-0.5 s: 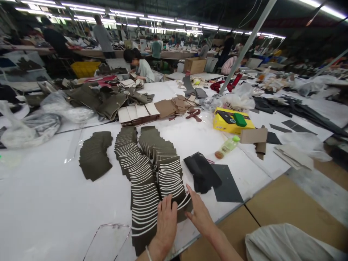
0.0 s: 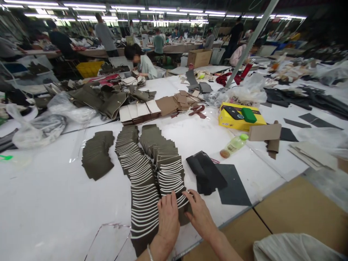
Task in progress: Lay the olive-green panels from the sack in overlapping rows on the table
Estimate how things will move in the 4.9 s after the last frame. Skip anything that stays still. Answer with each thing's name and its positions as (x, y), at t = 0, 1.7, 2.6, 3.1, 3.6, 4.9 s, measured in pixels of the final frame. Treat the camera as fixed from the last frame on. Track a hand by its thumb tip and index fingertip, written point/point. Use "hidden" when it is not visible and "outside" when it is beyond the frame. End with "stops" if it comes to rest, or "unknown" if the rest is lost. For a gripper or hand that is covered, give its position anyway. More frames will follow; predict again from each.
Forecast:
white woven sack: (294, 249) (294, 249) outside outside (264, 209) (264, 209)
stack of olive-green panels: (181, 206) (183, 207) outside outside hidden hidden
left hand: (172, 209)/(174, 192) (184, 208)/(187, 191) outside outside/(289, 237) (173, 182)/(177, 176) (170, 181)/(173, 172)
right hand: (193, 213)/(184, 194) (193, 219)/(201, 191) unknown

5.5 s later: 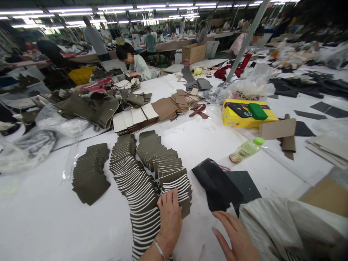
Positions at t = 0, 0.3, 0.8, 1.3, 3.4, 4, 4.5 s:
left hand: (177, 206)/(177, 191) (177, 204)/(179, 192) (180, 203)/(175, 180) (180, 202)/(175, 175) unknown

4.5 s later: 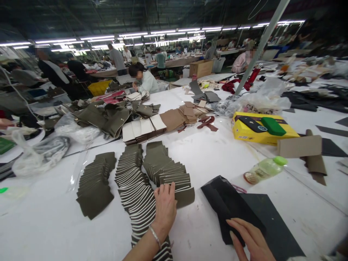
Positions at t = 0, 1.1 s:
left hand: (173, 199)/(175, 183) (173, 197)/(168, 175)
right hand: (230, 233)/(226, 220) (211, 217)/(208, 208)

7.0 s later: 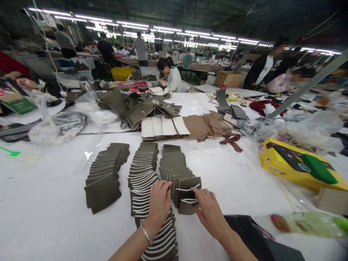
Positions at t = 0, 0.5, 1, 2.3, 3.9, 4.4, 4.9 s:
stack of olive-green panels: (185, 195) (185, 194) (184, 194) (184, 196) outside hidden hidden
left hand: (168, 191)/(173, 185) (169, 188)/(174, 182) (171, 185)/(175, 175) (166, 175)/(170, 168) unknown
right hand: (197, 204)/(189, 190) (194, 200)/(186, 177) (193, 199)/(184, 183) (190, 202)/(183, 181) unknown

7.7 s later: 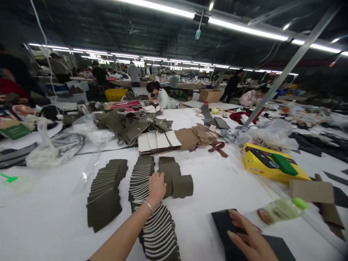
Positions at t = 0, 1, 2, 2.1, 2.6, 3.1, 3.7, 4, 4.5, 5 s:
stack of olive-green panels: (174, 179) (175, 184) (178, 189) (178, 189) (178, 190) (180, 190) stops
left hand: (164, 184)/(163, 177) (165, 181)/(166, 175) (164, 182)/(167, 172) (165, 182)/(166, 169) (166, 182)/(166, 170) (166, 184)/(166, 169) stops
right hand: (233, 232)/(231, 215) (176, 182)/(176, 177) (174, 177)/(175, 174) (174, 177)/(176, 175) (174, 171)/(176, 168) (175, 163)/(175, 165) (173, 163)/(174, 166) (174, 162)/(174, 168) (171, 163)/(173, 166) (170, 165)/(171, 166)

